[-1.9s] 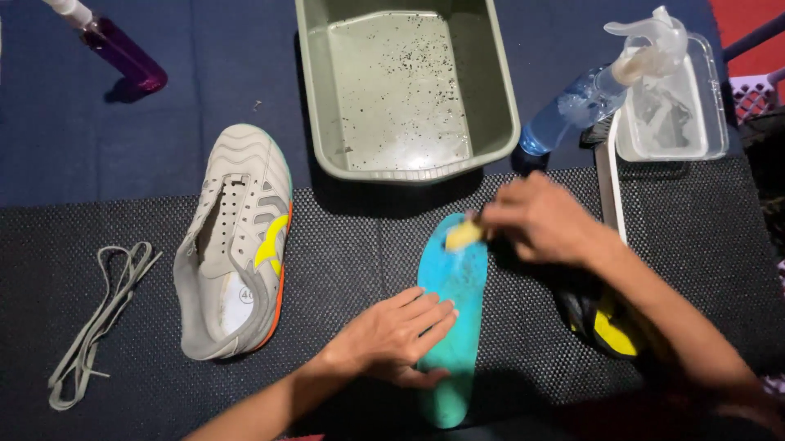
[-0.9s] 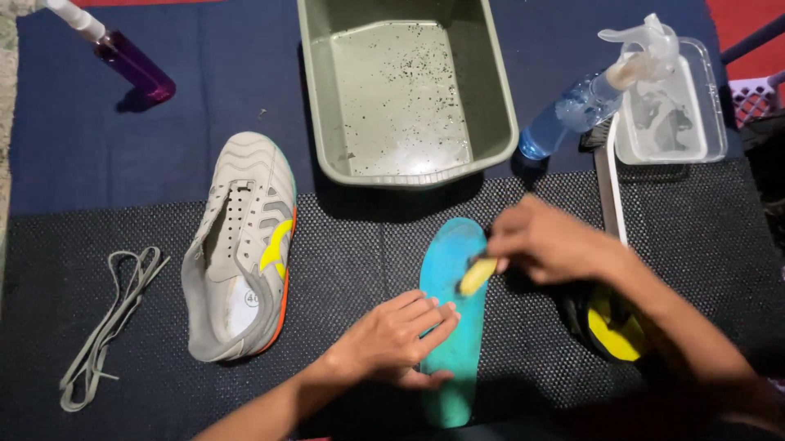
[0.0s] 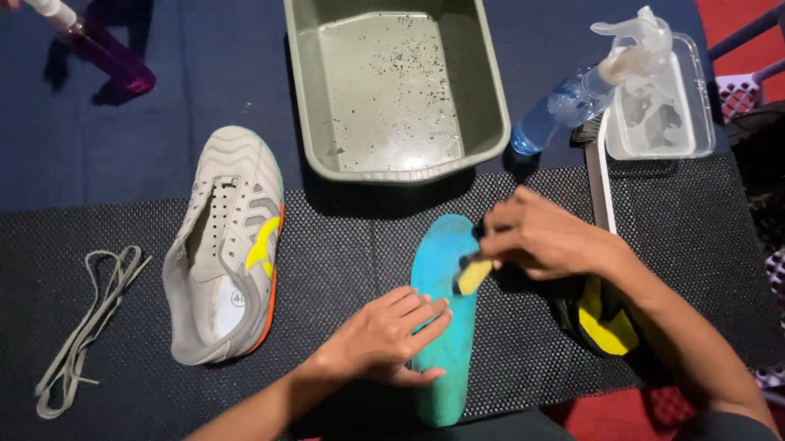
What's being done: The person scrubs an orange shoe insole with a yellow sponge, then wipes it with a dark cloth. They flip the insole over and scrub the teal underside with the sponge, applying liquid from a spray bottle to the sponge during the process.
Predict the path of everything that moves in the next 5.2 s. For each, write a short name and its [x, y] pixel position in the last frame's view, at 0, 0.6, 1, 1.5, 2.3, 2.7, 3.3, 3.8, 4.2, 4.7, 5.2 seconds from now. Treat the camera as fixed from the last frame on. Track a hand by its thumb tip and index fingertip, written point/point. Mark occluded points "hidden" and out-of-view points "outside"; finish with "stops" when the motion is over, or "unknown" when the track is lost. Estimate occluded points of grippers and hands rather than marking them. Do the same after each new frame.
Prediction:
small yellow scrub brush: [486, 265] [498, 217] [502, 205] [502, 205] [509, 214] [491, 215] [512, 207] [504, 204] [494, 207] [516, 183] [469, 226]
blue trigger spray bottle: [581, 97] [581, 97] [581, 97] [641, 100] [622, 229] [570, 227] [639, 92] [589, 61] [585, 70] stops
left hand: [449, 371]/[446, 314] [448, 372]/[446, 317] [444, 372]/[444, 317] [431, 308]/[430, 285] [499, 239]/[515, 210] [508, 238]/[508, 226] [494, 233]/[512, 208] [494, 226]/[506, 207] [495, 224]/[494, 210] [504, 217]/[510, 220] [459, 274]/[461, 270]
right hand: [498, 260]/[485, 262] [509, 215]/[502, 209] [615, 109]/[676, 28] [595, 116]/[649, 20] [596, 273]/[538, 214] [535, 249]/[508, 223] [598, 93]/outside [572, 96]/outside [521, 238]/[497, 183] [538, 196]/[512, 171] [486, 224]/[466, 226]

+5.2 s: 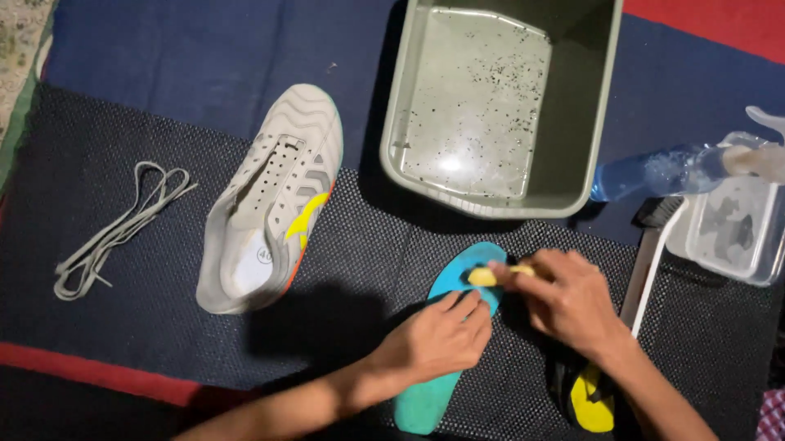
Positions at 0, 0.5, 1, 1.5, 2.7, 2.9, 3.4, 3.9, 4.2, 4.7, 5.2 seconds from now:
small yellow scrub brush: [505, 274] [497, 257] [510, 255] [507, 253] [504, 279] [516, 277] [523, 289] [508, 293] [524, 273] [511, 263] [497, 268]
left hand: [482, 320]/[483, 314] [471, 370]/[484, 306] [478, 357]/[492, 311] [476, 350]/[490, 313] [474, 348]/[482, 325] [477, 349]/[482, 326] [479, 352]/[478, 329] [477, 346]/[480, 326] stops
right hand: [521, 276]/[502, 271] [538, 288]/[510, 271] [539, 269]/[529, 270] [528, 267]/[520, 268] [534, 298]/[511, 292] [532, 280]/[520, 274] [554, 300]/[532, 299] [526, 298]/[514, 298] [549, 285]/[533, 278] [536, 275]/[517, 277] [525, 301]/[500, 282]

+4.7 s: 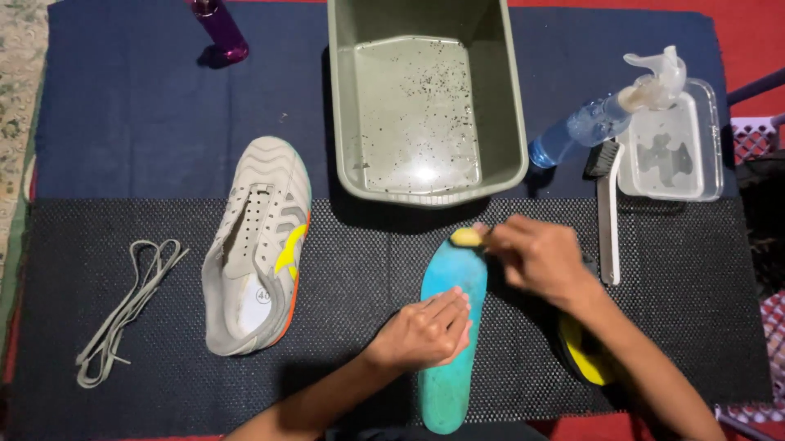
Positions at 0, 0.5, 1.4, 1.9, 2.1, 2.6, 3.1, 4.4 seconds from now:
small yellow scrub brush: [477, 238] [467, 246] [483, 241] [472, 240] [480, 236] [478, 241] [483, 273] [491, 242]
left hand: [470, 321]/[468, 301] [468, 323]/[466, 301] [468, 321]/[465, 302] [470, 330]/[467, 301] [471, 331]/[468, 302] [483, 355]/[468, 305] [482, 344]/[467, 310] [483, 351]/[465, 322]
right hand: [505, 244]/[489, 250] [503, 269]/[477, 259] [509, 246]/[505, 247] [488, 244]/[496, 252] [503, 244]/[505, 246] [515, 252]/[497, 255] [516, 267]/[496, 273] [525, 251]/[504, 253]

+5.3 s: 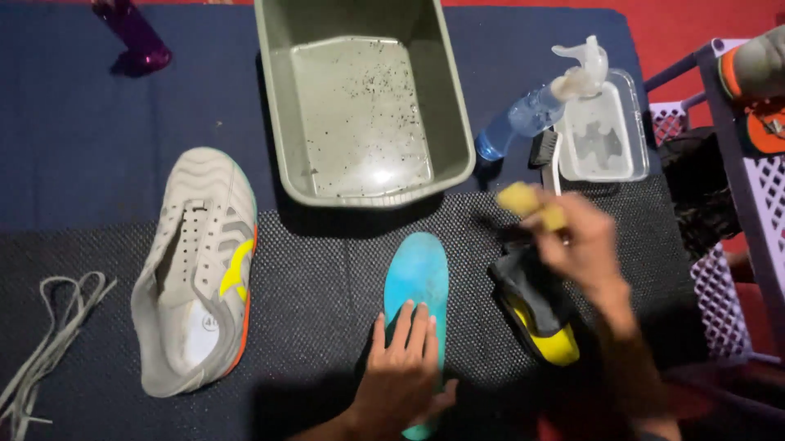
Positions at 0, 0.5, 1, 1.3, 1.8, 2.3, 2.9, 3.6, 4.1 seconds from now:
small yellow scrub brush: [532, 206] [621, 166] [464, 311] [451, 305] [455, 281] [466, 268] [449, 276] [438, 260] [427, 268]
left hand: [450, 385]/[431, 321] [447, 364]/[431, 318] [443, 359]/[445, 346] [437, 354]/[441, 350] [447, 358]/[440, 350] [447, 359]/[438, 349] [453, 365]/[441, 351] stops
right hand: [539, 224]/[532, 206] [613, 174]/[621, 151] [471, 314]/[449, 302] [484, 305]/[459, 306] [486, 274]/[468, 278] [485, 266]/[468, 273] [450, 291]/[431, 296] [434, 274]/[418, 278] [415, 285]/[408, 281]

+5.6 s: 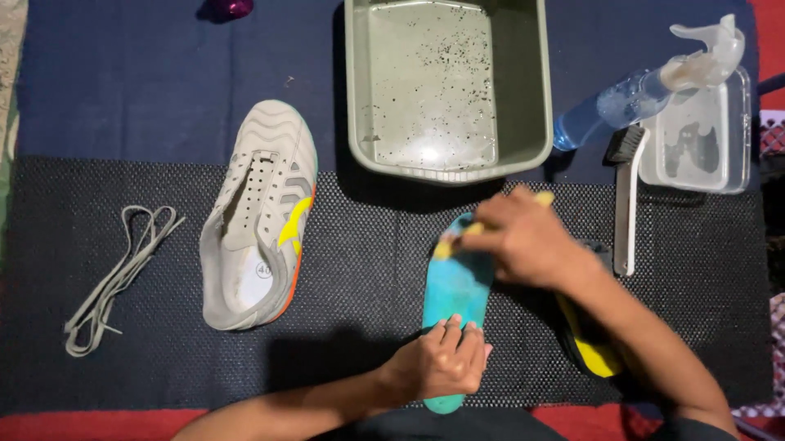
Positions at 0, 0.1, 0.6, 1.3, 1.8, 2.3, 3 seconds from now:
small yellow scrub brush: [480, 229] [488, 224] [496, 224] [515, 271] [534, 265] [720, 174] [541, 267]
teal shoe insole: [455, 312] [456, 311] [458, 310] [460, 311] [459, 311] [458, 311] [458, 282]
left hand: [491, 345]/[477, 331] [493, 343]/[480, 330] [496, 346]/[482, 328] [498, 346]/[484, 329] [492, 350]/[483, 327] [444, 423]/[492, 358] [456, 383]/[467, 329]
right hand: [480, 255]/[456, 242] [502, 250]/[472, 238] [508, 232]/[486, 234] [520, 282]/[492, 283] [536, 279]/[504, 273] [708, 182]/[723, 151] [546, 278]/[514, 271]

